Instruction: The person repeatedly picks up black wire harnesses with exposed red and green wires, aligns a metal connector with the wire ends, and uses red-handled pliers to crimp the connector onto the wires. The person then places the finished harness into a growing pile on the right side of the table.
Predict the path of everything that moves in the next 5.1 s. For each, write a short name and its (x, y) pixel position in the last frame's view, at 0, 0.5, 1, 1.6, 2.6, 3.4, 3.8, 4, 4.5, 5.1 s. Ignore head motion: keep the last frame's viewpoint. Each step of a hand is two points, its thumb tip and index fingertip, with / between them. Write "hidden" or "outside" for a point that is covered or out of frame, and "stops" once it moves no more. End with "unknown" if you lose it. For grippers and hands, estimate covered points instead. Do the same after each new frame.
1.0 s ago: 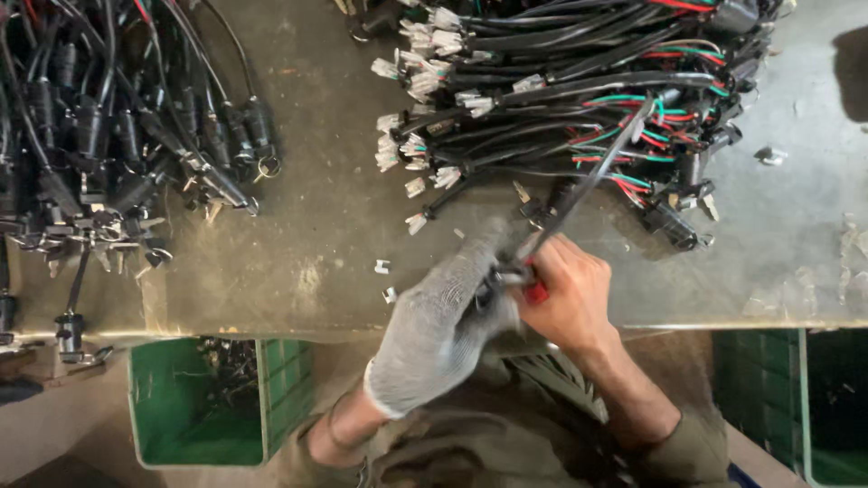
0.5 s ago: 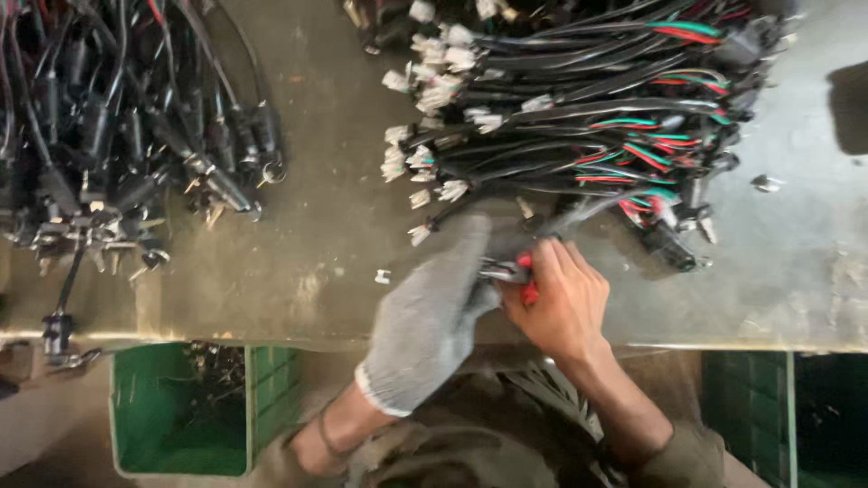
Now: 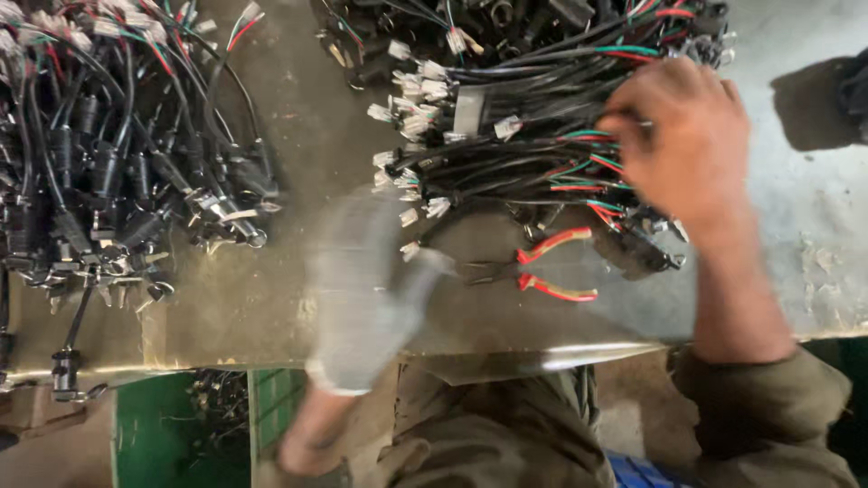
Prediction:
black wire harness with key switch: (597, 125) (718, 182) (602, 301) (587, 289) (411, 302) (425, 227) (382, 240) (385, 214) (396, 319) (440, 172)
left hand: (430, 256)/(387, 194) (571, 292)/(570, 238) (525, 307)/(531, 272) (564, 341)/(575, 325) (495, 300)/(474, 260) (515, 290)/(503, 259) (495, 304)/(494, 272) (509, 308)/(505, 274) (506, 358)/(518, 325) (470, 275)/(480, 241)
right hand: (622, 126)/(636, 107) (778, 195)/(714, 204) (563, 337)/(555, 331) (606, 283)/(597, 236) (532, 291)/(519, 262) (527, 293)/(523, 260) (510, 304)/(503, 277) (518, 304)/(504, 297) (511, 349)/(478, 318) (500, 318)/(531, 260)

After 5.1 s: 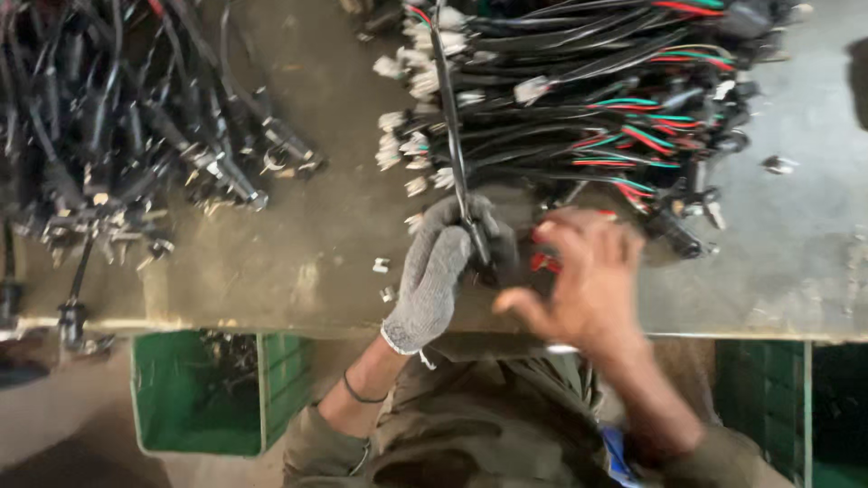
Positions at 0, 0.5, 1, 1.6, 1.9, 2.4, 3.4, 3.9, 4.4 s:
red-handled pliers: (542, 249) (574, 269) (548, 272) (542, 281) (533, 281) (527, 260) (554, 255) stops
black wire harness with key switch: (453, 136) (635, 156) (624, 199) (603, 158) (611, 150) (595, 159) (128, 104) stops
black wire harness with key switch: hidden hidden hidden hidden hidden hidden (568, 119) (597, 104) (541, 81)
left hand: (479, 251)/(493, 215) (497, 294)/(522, 262) (513, 327)/(508, 236) (494, 288)/(497, 237) (505, 304)/(499, 234) (478, 288)/(460, 229) (555, 276)/(564, 219) (566, 283)/(581, 232) (592, 235)/(560, 149)
right hand: (508, 297)/(547, 238) (547, 277)/(547, 255) (514, 269)/(540, 256) (532, 290)/(545, 269) (513, 289)/(524, 261) (508, 272)/(528, 241) (630, 124)/(645, 117) (651, 82)/(665, 84) (596, 184)/(579, 188)

